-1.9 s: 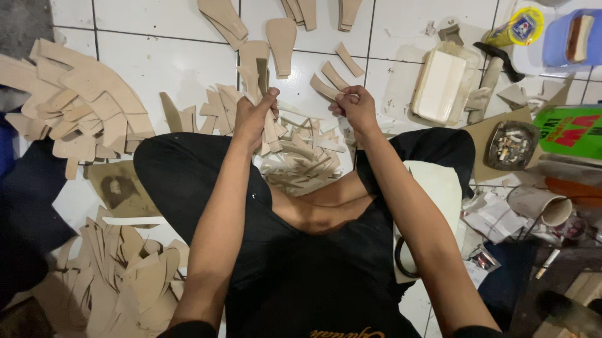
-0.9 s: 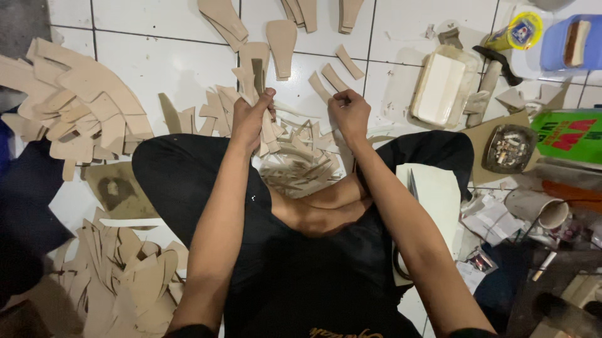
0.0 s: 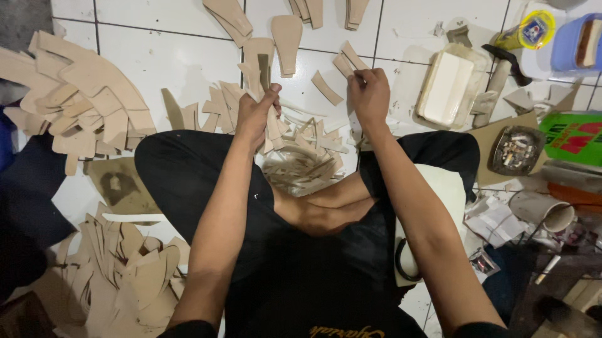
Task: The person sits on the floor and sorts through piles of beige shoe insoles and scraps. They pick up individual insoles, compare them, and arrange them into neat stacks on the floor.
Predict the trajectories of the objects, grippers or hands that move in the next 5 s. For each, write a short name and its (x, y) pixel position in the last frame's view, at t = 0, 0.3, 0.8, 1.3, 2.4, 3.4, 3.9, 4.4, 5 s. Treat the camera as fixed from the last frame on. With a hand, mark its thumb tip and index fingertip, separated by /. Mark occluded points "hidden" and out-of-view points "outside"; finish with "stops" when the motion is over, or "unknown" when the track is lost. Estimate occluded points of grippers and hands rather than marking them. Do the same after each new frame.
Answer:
bunch of beige insole pieces: (266, 105) (276, 110) (277, 107) (272, 107) (268, 105) (273, 118) (273, 120) stops
small curved beige strip: hidden hidden hidden (308, 82) (325, 86) stops
small curved beige strip: hidden hidden hidden hidden hidden (317, 105) (305, 104) (303, 112) (316, 96)
left hand: (278, 85)/(276, 100) (289, 90)/(288, 97) (291, 86)/(287, 93) (280, 84)/(286, 86) (276, 85)/(280, 88) (287, 89)/(293, 94) (284, 87)/(290, 91) (289, 92)/(290, 102) (279, 90)/(283, 99)
right hand: (352, 77)/(357, 74) (303, 70)/(308, 63) (300, 81)/(309, 79) (318, 97)/(328, 83) (336, 102)/(339, 96) (317, 107)/(320, 92) (321, 109)/(324, 100) (318, 117)/(319, 107) (326, 104)/(324, 100)

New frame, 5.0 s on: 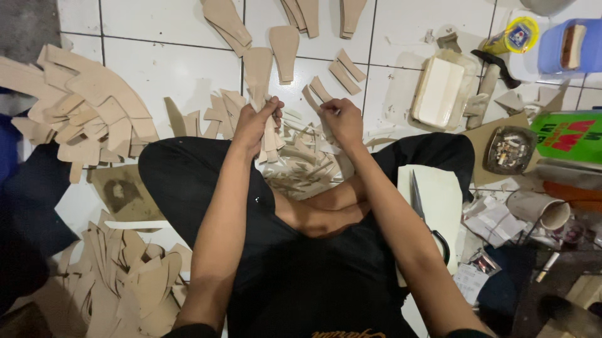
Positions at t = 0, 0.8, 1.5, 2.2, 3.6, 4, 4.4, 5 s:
bunch of beige insole pieces: (268, 125) (267, 125) (266, 124) (270, 124) (267, 121) (272, 119) (266, 124) (253, 117)
small curved beige strip: (344, 78) (341, 76) (349, 61) (357, 70) stops
small curved beige strip: (321, 90) (321, 90) (321, 90) (335, 72) (337, 82) stops
left hand: (278, 97)/(282, 106) (276, 97)/(280, 106) (275, 97)/(279, 106) (279, 96)/(283, 105) (284, 106)/(283, 100) (284, 108)/(284, 101) (278, 108)/(291, 102) (256, 92)/(266, 82)
right hand: (323, 110)/(321, 107) (356, 70)/(357, 68) (345, 70)/(351, 71) (320, 94)/(328, 86) (313, 116)/(319, 104) (291, 123)/(292, 103) (326, 98)/(325, 92) (305, 159)/(312, 117)

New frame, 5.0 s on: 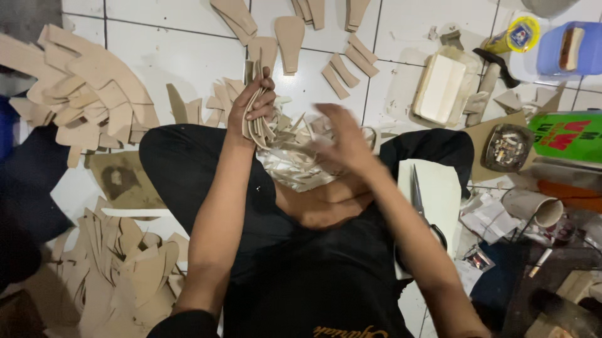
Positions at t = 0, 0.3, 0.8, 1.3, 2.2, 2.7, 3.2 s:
bunch of beige insole pieces: (254, 105) (243, 108) (246, 104) (266, 140) (279, 124) (288, 124) (281, 118)
small curved beige strip: hidden hidden hidden hidden (319, 121) (308, 139) (307, 138)
left hand: (258, 79)/(269, 70) (234, 77)/(244, 61) (239, 75)/(244, 66) (261, 130)/(263, 130) (291, 118)/(295, 117) (295, 133)/(291, 133) (288, 119)/(287, 124)
right hand: (306, 148)/(314, 106) (276, 137)/(272, 127) (297, 166)/(301, 175) (273, 165)/(284, 157) (320, 129)/(326, 102) (315, 140)/(313, 129) (313, 137)/(311, 133)

